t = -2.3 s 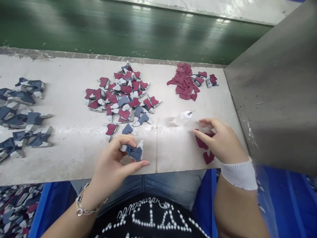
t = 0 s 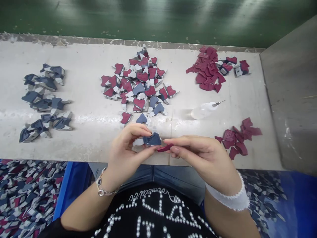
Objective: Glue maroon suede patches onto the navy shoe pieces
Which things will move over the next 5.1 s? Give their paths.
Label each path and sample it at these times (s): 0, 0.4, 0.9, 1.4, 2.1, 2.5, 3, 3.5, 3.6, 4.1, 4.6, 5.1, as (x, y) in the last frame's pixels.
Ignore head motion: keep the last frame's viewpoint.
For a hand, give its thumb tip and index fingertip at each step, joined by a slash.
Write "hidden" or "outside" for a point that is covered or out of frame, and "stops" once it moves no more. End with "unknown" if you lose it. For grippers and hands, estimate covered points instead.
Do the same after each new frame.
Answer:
navy and gray shoe piece: (152, 139) (154, 143) (157, 146) (159, 148) (160, 150) (162, 155) (165, 158) (166, 159) (167, 159) (169, 160) (166, 160) (166, 152)
maroon suede patch: (164, 148) (161, 145) (162, 151) (161, 154) (163, 156) (166, 162) hidden hidden hidden (170, 169) (168, 161) (167, 157)
left hand: (157, 145)/(150, 136) (158, 149)/(157, 141) (161, 155)/(157, 145) (163, 155)/(158, 149) (164, 159)/(166, 145) (167, 164)/(166, 150) (166, 167)/(167, 158) (165, 166)/(166, 162) (167, 166)/(166, 162) (169, 171)/(172, 158) (166, 164)/(168, 164) (166, 159)/(168, 152)
right hand: (170, 147)/(164, 143) (163, 147)/(171, 144) (165, 142)/(162, 135) (163, 143)/(159, 142) (175, 156)/(159, 143) (177, 158)/(159, 148) (172, 165)/(163, 159) (173, 165)/(163, 157) (174, 166)/(164, 157) (179, 164)/(169, 151) (172, 157)/(167, 145) (170, 155)/(168, 143)

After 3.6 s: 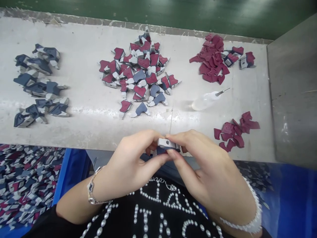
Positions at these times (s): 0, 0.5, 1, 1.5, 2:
navy and gray shoe piece: (166, 145) (169, 146) (165, 146) (166, 139) hidden
maroon suede patch: hidden (170, 152) (168, 144) (166, 141) hidden
left hand: (166, 152)/(166, 148) (168, 157)/(172, 144) (165, 150)/(168, 150) (165, 145)/(167, 139) (77, 89)/(74, 87)
right hand: (174, 152)/(164, 143) (179, 150)/(169, 137) (172, 143)/(168, 131) (170, 142)/(168, 130) (200, 108)/(214, 98)

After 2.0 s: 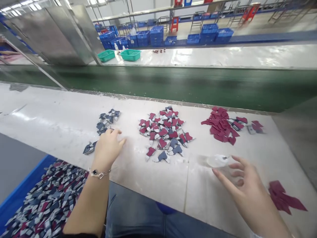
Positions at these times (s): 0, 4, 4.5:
left hand: (127, 136)/(125, 134) (180, 196)/(170, 160) (181, 195)/(173, 161)

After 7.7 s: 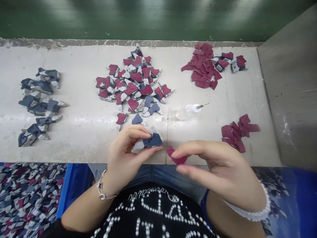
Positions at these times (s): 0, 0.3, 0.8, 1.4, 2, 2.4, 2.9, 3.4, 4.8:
navy and gray shoe piece: (153, 139) (151, 140) (150, 139) (151, 143) (153, 144) (158, 144) (159, 146) (158, 149) (154, 156)
maroon suede patch: (177, 156) (168, 147) (156, 143) (154, 145) (157, 148) (157, 153) (155, 157) (157, 160) (155, 163)
left hand: (159, 147)/(150, 138) (155, 146)/(148, 137) (157, 150)/(150, 139) (155, 150)/(153, 142) (153, 152)/(152, 147) (154, 153)/(153, 151) (153, 156)/(152, 154) (156, 158)/(155, 158) (160, 171)/(158, 151)
right hand: (176, 167)/(173, 156) (166, 150)/(165, 146) (159, 144)/(166, 137) (155, 146)/(166, 133) (160, 138)/(156, 136) (163, 144)/(158, 141) (164, 152)/(159, 148) (164, 154)/(155, 149) (167, 163)/(145, 143)

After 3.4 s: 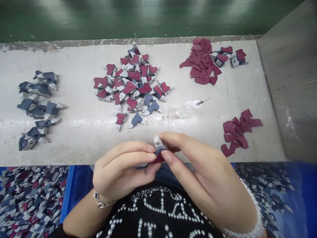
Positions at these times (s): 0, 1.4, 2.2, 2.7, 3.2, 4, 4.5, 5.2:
navy and gray shoe piece: (159, 147) (155, 155) (157, 160) (158, 158) (155, 166) (167, 178) (135, 119) hidden
maroon suede patch: (158, 159) (156, 162) hidden hidden hidden (168, 189) (138, 123) hidden
left hand: (157, 157)/(156, 157) (161, 170)/(159, 150) (156, 167)/(160, 147) (158, 166)/(162, 145) (156, 172)/(161, 154) (166, 186)/(165, 168) (142, 128)/(138, 113) (49, 96)/(55, 97)
right hand: (165, 152)/(156, 148) (168, 162)/(145, 142) (164, 168)/(153, 152) (164, 167)/(152, 155) (164, 176)/(148, 159) (178, 188)/(164, 170) (182, 175)/(174, 151) (184, 105)/(185, 93)

